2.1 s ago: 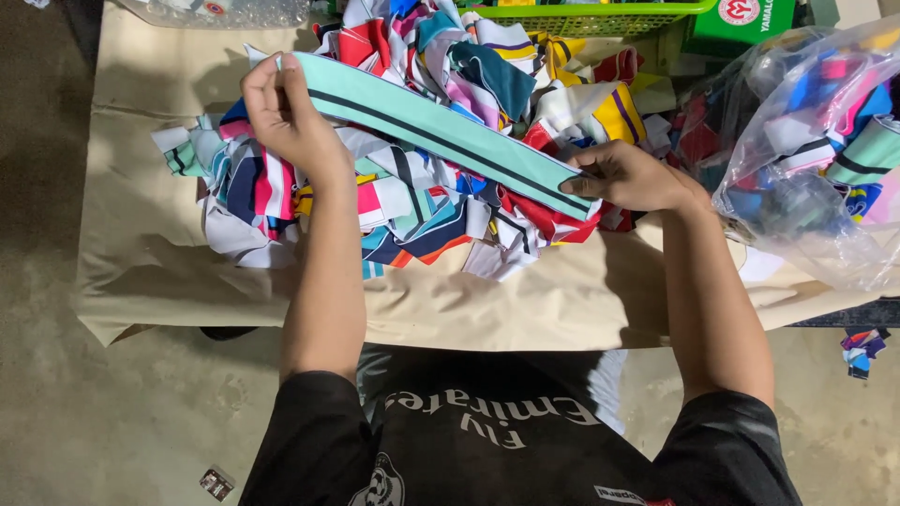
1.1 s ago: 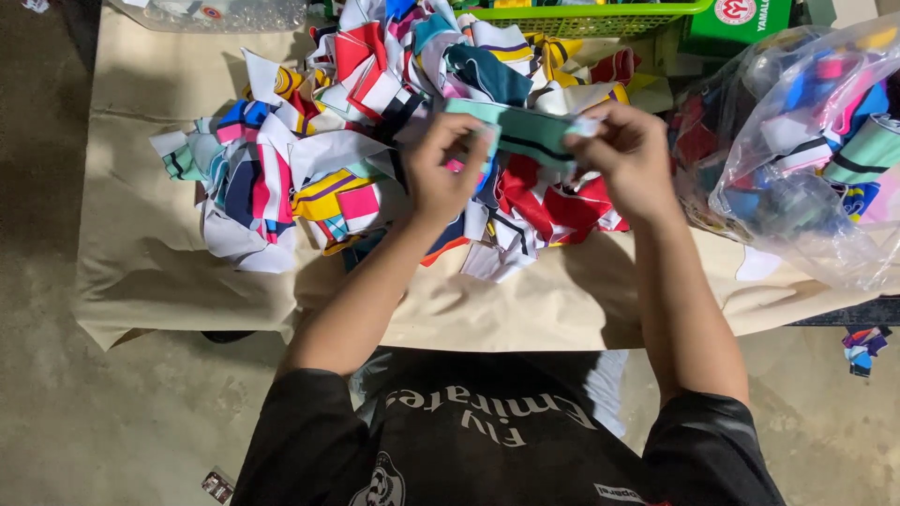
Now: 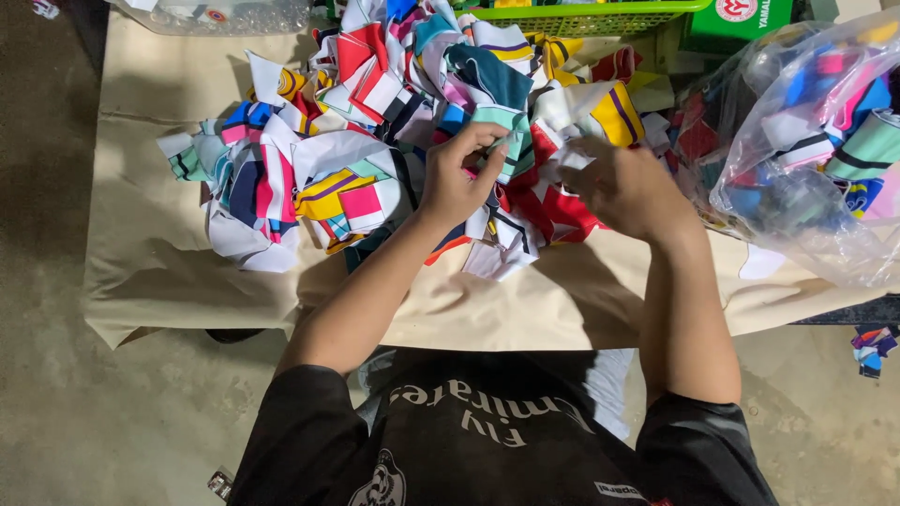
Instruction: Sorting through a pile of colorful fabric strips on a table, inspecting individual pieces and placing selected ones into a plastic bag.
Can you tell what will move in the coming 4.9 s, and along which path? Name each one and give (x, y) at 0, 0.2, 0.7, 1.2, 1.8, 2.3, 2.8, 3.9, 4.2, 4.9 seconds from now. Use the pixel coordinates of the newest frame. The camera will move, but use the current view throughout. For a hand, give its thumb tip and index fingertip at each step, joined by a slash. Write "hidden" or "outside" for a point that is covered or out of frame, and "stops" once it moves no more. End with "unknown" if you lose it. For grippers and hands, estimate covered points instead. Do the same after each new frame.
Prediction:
mint green fabric strip with black stripe: (499, 132) (502, 131) (503, 128) (536, 154) (519, 161) (518, 164) (519, 168) (530, 179) (540, 167) (511, 177)
left hand: (505, 146)/(510, 135) (502, 147)/(509, 143) (514, 152)/(533, 149) (504, 151)/(523, 138) (495, 159)/(517, 151) (504, 165)/(526, 147) (505, 171)/(524, 157) (484, 165)/(505, 174) (484, 165)/(510, 178) (518, 164)/(503, 184)
right hand: (570, 187)/(565, 188) (587, 147)/(589, 124) (535, 162)/(533, 118) (548, 168)/(550, 149) (539, 176)/(538, 153) (540, 183)/(536, 159) (546, 177)/(543, 155) (564, 174)/(555, 170) (589, 143)/(579, 133) (518, 165)/(522, 139)

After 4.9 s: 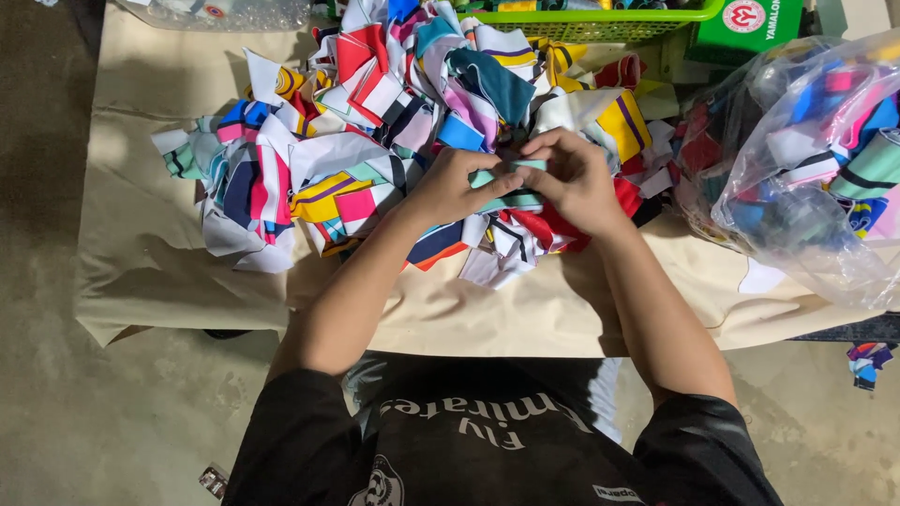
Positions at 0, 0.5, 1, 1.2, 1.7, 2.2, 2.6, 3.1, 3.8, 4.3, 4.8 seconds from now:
mint green fabric strip with black stripe: (509, 186) (510, 190) (521, 183) (523, 171) (525, 180) (523, 179) (520, 180) (516, 182) (532, 178) (524, 183) (509, 179)
left hand: (515, 174)/(501, 193) (502, 186)/(520, 188) (505, 178)/(523, 182) (503, 174)/(520, 176) (506, 182)/(517, 189) (504, 179)/(518, 185) (501, 186)/(511, 186) (503, 188)/(502, 191) (521, 182)/(548, 151) (528, 185)/(527, 185) (519, 169)/(513, 179)
right hand: (516, 174)/(521, 148) (527, 199)/(509, 169) (530, 189)/(527, 177) (541, 179)/(537, 170) (533, 192)/(528, 165) (535, 189)/(526, 170) (536, 190)/(526, 173) (534, 194)/(527, 172) (542, 185)/(538, 177) (539, 155)/(534, 149) (523, 140)/(513, 156)

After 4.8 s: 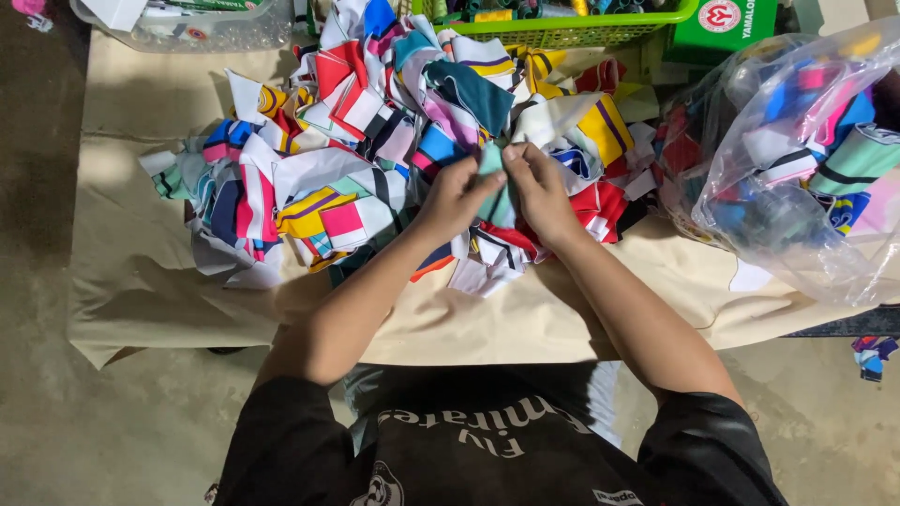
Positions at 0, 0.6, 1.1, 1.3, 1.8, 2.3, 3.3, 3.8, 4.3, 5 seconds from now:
mint green fabric strip with black stripe: (495, 186) (492, 185) (491, 172) (496, 177) (494, 171) (501, 170) stops
left hand: (505, 176)/(499, 186) (496, 166)/(491, 188) (491, 174)/(492, 193) (502, 167)/(508, 170) (488, 170)/(492, 159) (485, 166)/(486, 147) (485, 165)/(483, 147) (490, 159)/(489, 167) (491, 163)/(493, 158) (489, 166)/(491, 152)
right hand: (507, 147)/(499, 162) (508, 149)/(500, 155) (501, 155)/(496, 160) (512, 149)/(506, 159) (501, 158)/(498, 150) (503, 167)/(501, 146) (507, 158)/(500, 150) (502, 160)/(499, 169) (510, 156)/(503, 160) (513, 167)/(508, 155)

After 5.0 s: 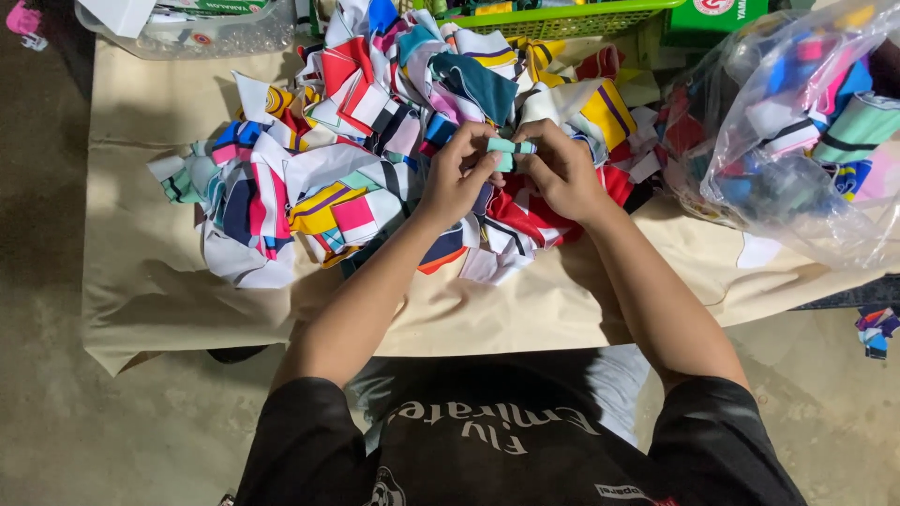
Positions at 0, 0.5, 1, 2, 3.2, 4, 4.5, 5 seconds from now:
mint green fabric strip with black stripe: (508, 152) (599, 190) (805, 130) stops
left hand: (497, 154)/(498, 139) (540, 216)/(537, 200) (532, 216)/(533, 194) (541, 234)/(563, 159) (508, 247)/(519, 191) (380, 84)/(388, 49) (517, 338)/(533, 277) (505, 340)/(516, 294)
right hand: (521, 153)/(516, 141) (613, 204)/(630, 188) (727, 240)/(739, 222) (604, 250)/(574, 228) (551, 154)/(570, 154) (530, 185)/(524, 175) (585, 148)/(589, 128) (502, 285)/(500, 243)

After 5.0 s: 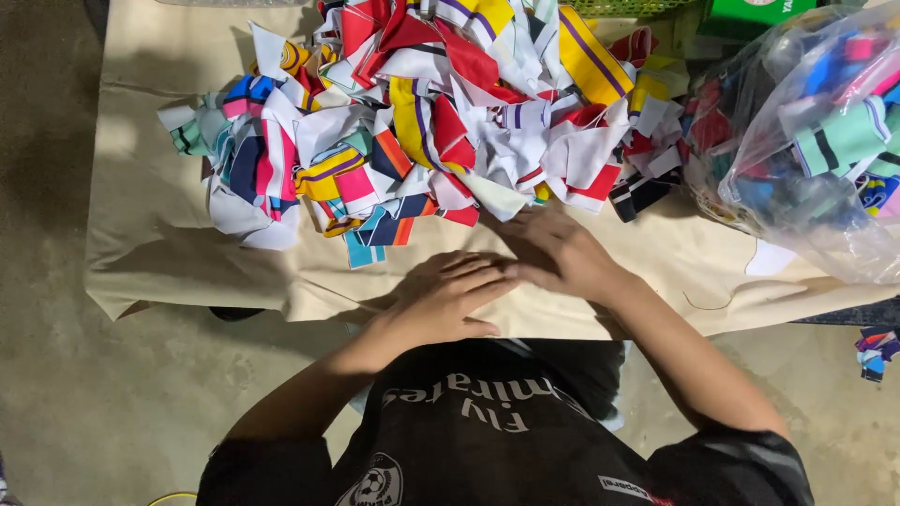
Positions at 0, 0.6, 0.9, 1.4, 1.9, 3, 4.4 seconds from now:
left hand: (502, 327)/(517, 283) (493, 318)/(503, 312) (474, 313)/(477, 283) (361, 272)/(355, 260) (605, 337)/(625, 315) (550, 181)/(551, 146) (435, 80)/(437, 55)
right hand: (504, 272)/(506, 231) (509, 313)/(505, 288) (497, 327)/(485, 266) (487, 285)/(481, 244) (487, 157)/(495, 152) (511, 120)/(532, 86) (588, 119)/(599, 79)

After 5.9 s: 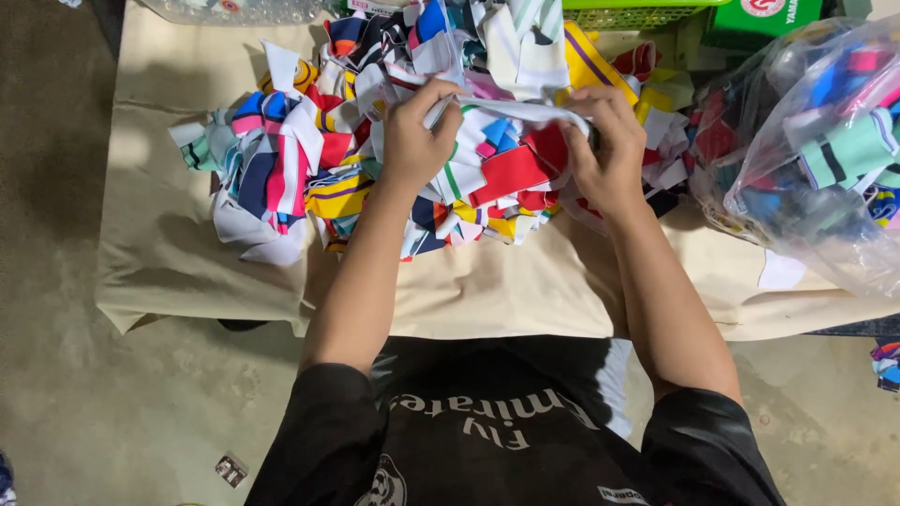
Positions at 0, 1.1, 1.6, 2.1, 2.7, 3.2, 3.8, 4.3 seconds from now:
white fabric strip with green stripe: (478, 119) (517, 136) (526, 143) (519, 147) (514, 144) (523, 145) (536, 137) (522, 144)
left hand: (454, 104)/(462, 100) (520, 128)/(514, 125) (522, 144)/(536, 125) (513, 136)/(519, 130) (513, 133)/(513, 132) (523, 131)/(520, 135) (514, 126)/(535, 119) (532, 148)/(522, 149)
right hand: (565, 116)/(566, 114) (555, 123)/(553, 118) (543, 128)/(533, 141) (537, 141)/(540, 127) (531, 136)/(533, 127) (536, 137)/(538, 135) (570, 112)/(566, 110) (540, 139)/(536, 130)

